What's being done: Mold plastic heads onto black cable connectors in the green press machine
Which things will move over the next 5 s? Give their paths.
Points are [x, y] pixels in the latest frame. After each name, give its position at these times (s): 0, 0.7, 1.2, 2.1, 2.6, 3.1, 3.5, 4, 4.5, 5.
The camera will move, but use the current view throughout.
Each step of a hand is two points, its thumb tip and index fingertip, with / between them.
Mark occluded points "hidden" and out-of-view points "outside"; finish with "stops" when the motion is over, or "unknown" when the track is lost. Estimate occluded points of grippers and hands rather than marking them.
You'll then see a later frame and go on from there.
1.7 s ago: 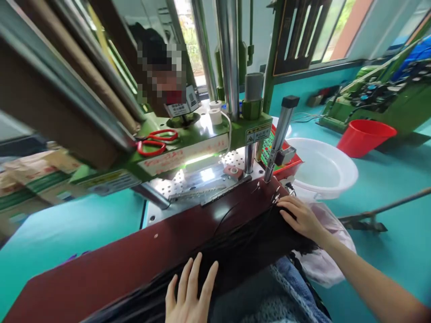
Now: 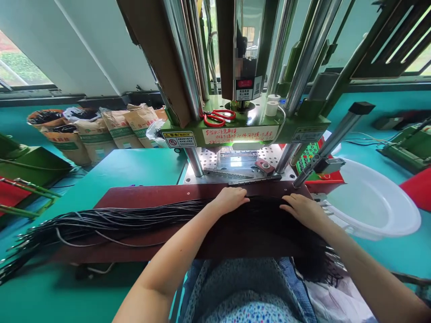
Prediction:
large bundle of black cables: [195, 214] [193, 213] [192, 212] [192, 214] [183, 213] stops
small bunch of black cables with metal connectors: hidden hidden hidden hidden [284, 230] [262, 275] [265, 266] [262, 259] [222, 239] [223, 245]
long metal connector jig bar: [255, 181] [255, 181] [255, 181] [255, 181] [255, 181] [255, 181] [255, 181] [255, 181] [251, 180] [242, 194]
left hand: [249, 202]/[243, 200] [249, 202]/[249, 202] [247, 202]/[249, 201] [244, 205]/[248, 203] [240, 254]/[239, 262] [268, 294]/[268, 285] [273, 248]/[276, 263] [273, 230]/[273, 235] [225, 216]/[229, 221] [235, 222]/[232, 226]
right hand: [281, 206]/[282, 202] [272, 222]/[264, 217] [298, 213]/[288, 212] [296, 227]/[287, 247] [306, 208]/[292, 196] [253, 258]/[238, 251] [271, 205]/[256, 210] [256, 225]/[241, 221] [245, 175]/[243, 175] [257, 206]/[248, 191]

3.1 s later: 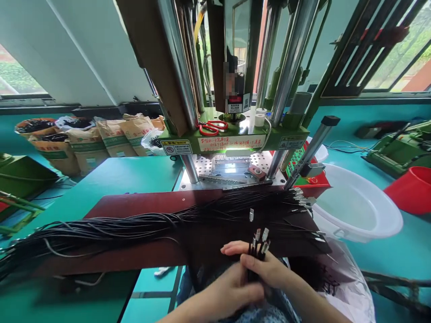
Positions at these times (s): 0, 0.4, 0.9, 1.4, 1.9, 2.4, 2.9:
small bunch of black cables with metal connectors: [253, 272] [256, 264] [253, 258] [216, 241] [217, 247] [241, 249] [242, 248]
long metal connector jig bar: [246, 186] [246, 186] [246, 186] [244, 185] [235, 198] [247, 210] [245, 209]
left hand: [259, 290]/[260, 284] [263, 246]/[267, 262] [263, 229]/[264, 236] [219, 218]/[223, 224] [228, 224]/[226, 229] [255, 236]/[256, 238] [256, 237]/[256, 239]
right hand: [245, 256]/[230, 250] [260, 206]/[248, 211] [247, 225]/[233, 223] [238, 181]/[237, 180] [249, 209]/[241, 195] [261, 225]/[257, 217] [261, 227]/[255, 218]

